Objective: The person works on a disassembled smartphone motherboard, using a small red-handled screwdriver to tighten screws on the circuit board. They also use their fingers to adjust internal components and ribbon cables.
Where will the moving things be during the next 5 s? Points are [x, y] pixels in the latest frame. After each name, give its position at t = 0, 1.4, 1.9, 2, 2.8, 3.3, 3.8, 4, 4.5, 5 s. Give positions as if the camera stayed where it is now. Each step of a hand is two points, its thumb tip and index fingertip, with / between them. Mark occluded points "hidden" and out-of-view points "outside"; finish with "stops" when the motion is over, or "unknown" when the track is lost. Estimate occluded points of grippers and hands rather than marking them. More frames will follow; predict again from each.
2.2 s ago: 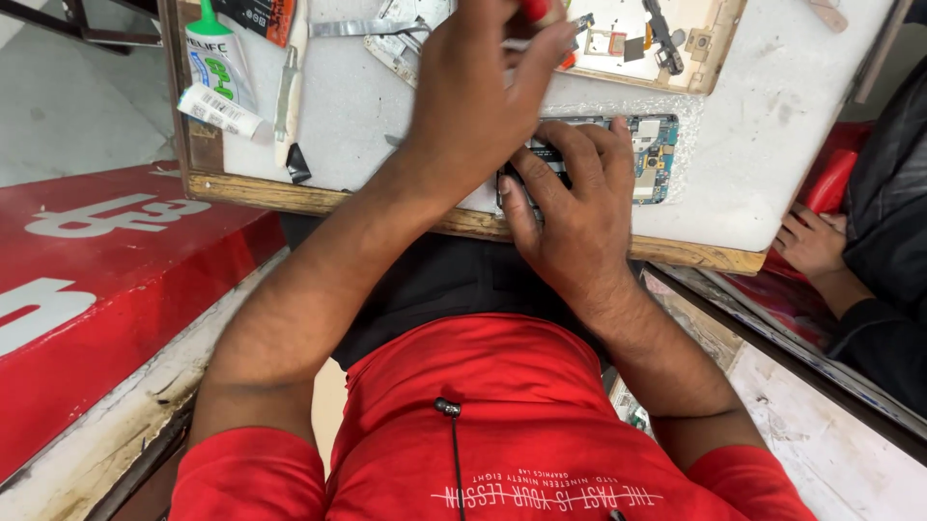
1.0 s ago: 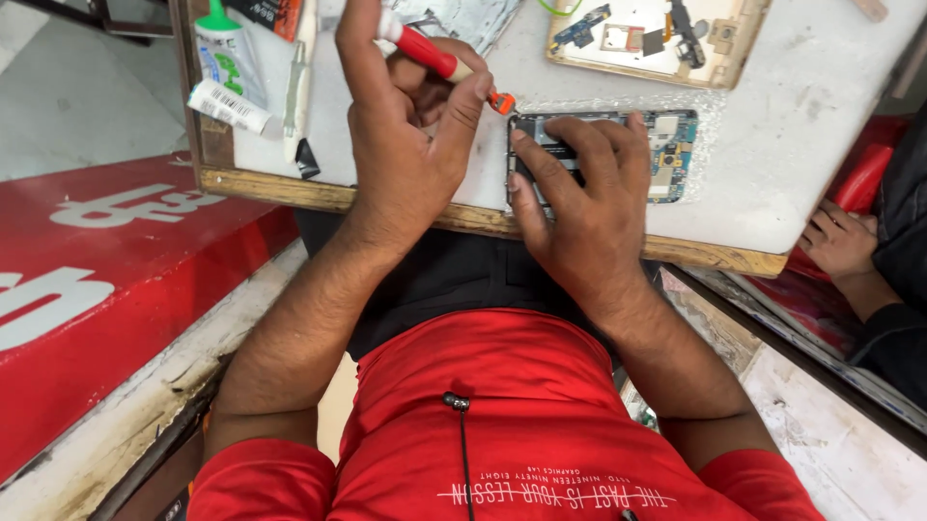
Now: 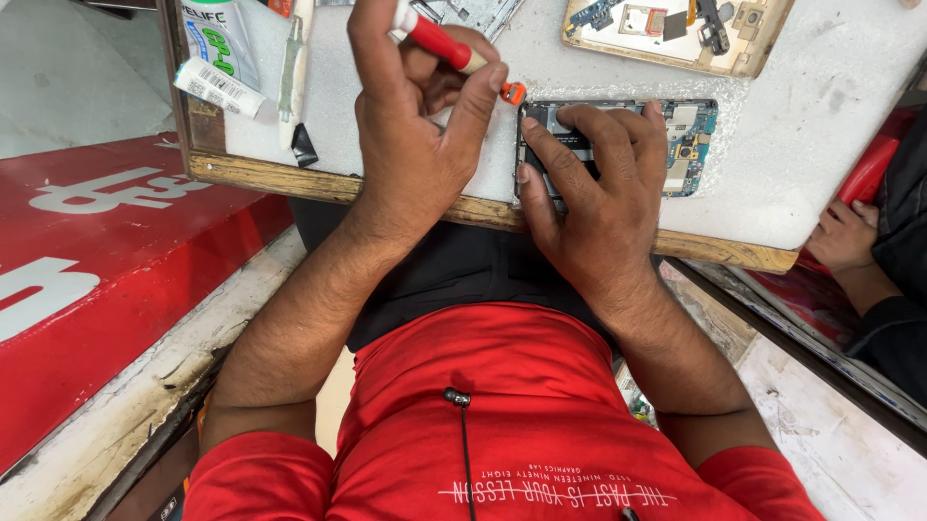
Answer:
red-handled screwdriver with orange piece near tip: [461, 56] hidden hidden hidden outside outside outside [447, 46] [453, 60] [461, 65]

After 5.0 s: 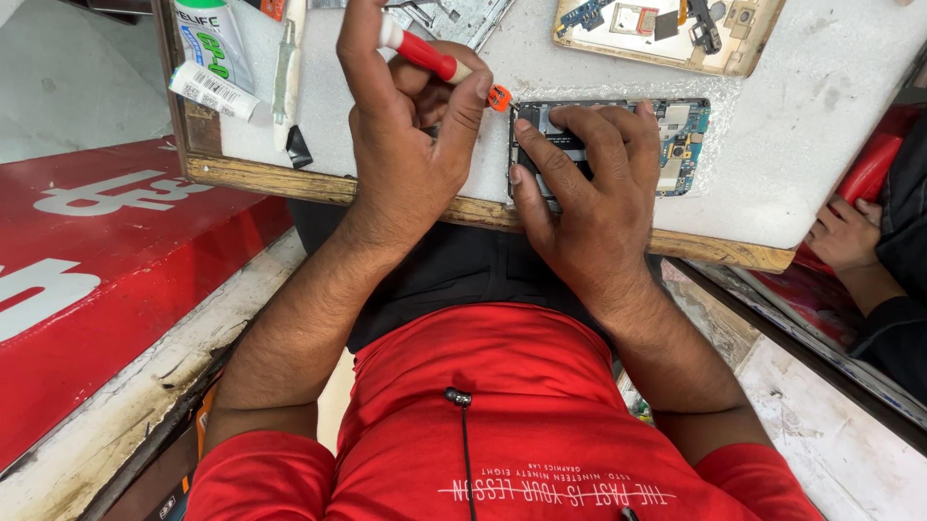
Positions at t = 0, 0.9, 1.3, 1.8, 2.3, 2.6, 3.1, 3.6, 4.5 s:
red-handled screwdriver with orange piece near tip: [446, 67] hidden hidden hidden hidden hidden hidden [473, 69] [502, 110]
left hand: [479, 79]/outside [550, 109]/[600, 54] [552, 102]/[600, 48] [546, 116]/[602, 62] [555, 126]/[612, 85] [535, 121]/[591, 83] [556, 134]/[606, 85] [507, 83]/[470, 4] [533, 132]/[471, 24]
right hand: [517, 171]/[520, 130] [527, 167]/[531, 132] [527, 169]/[533, 137] [528, 170]/[536, 135] [527, 172]/[535, 139] [527, 173]/[534, 136] [529, 175]/[539, 139] [537, 164]/[534, 139] [547, 168]/[566, 171]

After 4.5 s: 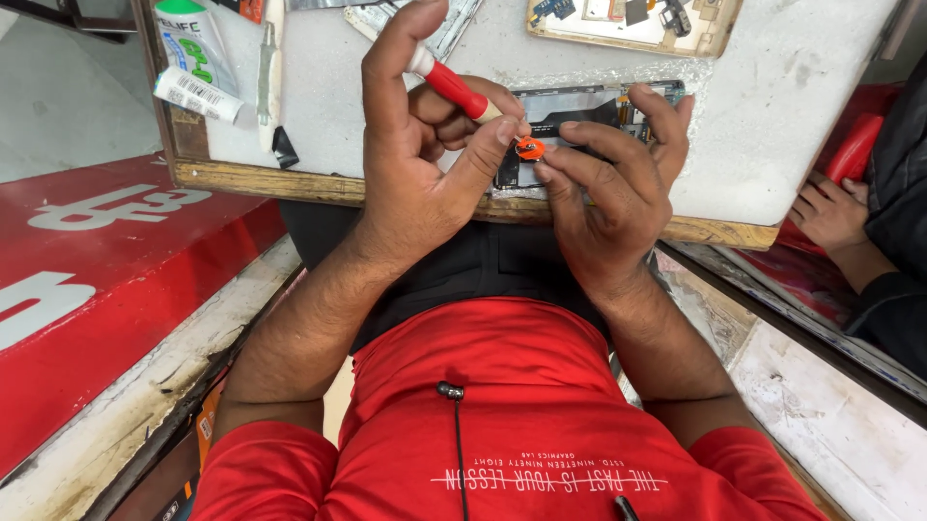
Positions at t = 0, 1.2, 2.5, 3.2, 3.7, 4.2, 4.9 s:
red-handled screwdriver with orange piece near tip: [472, 104] [495, 170] [497, 177] hidden hidden hidden [421, 124]
left hand: [506, 125]/[434, 20] [538, 178]/[482, 118] [519, 183]/[535, 174] [518, 179]/[553, 147] [532, 183]/[570, 152] [524, 178]/[567, 164] [440, 135]/[354, 56]
right hand: [527, 161]/[546, 163] [525, 170]/[556, 174] [612, 199]/[587, 158] [528, 211]/[517, 189] [528, 208]/[521, 186] [525, 211]/[520, 184] [530, 180]/[540, 132]

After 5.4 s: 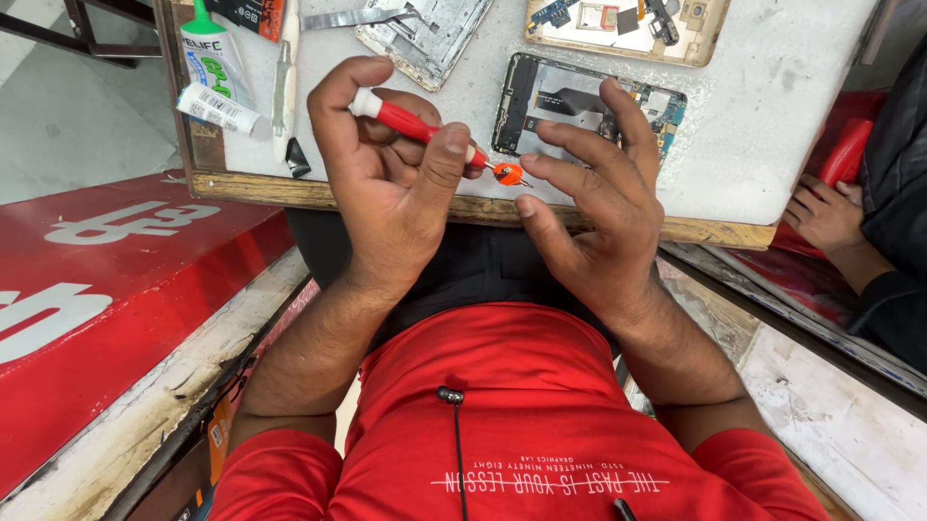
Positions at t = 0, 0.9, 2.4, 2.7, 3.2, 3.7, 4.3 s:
red-handled screwdriver with orange piece near tip: [436, 137] [405, 147] hidden outside [448, 39] [448, 70] [449, 76]
left hand: [457, 134]/[385, 80] [437, 149]/[348, 98] unknown
right hand: [519, 194]/[528, 167] [549, 194]/[555, 194] outside outside [579, 238]/[562, 231] [525, 218]/[506, 201] [524, 217]/[503, 197]

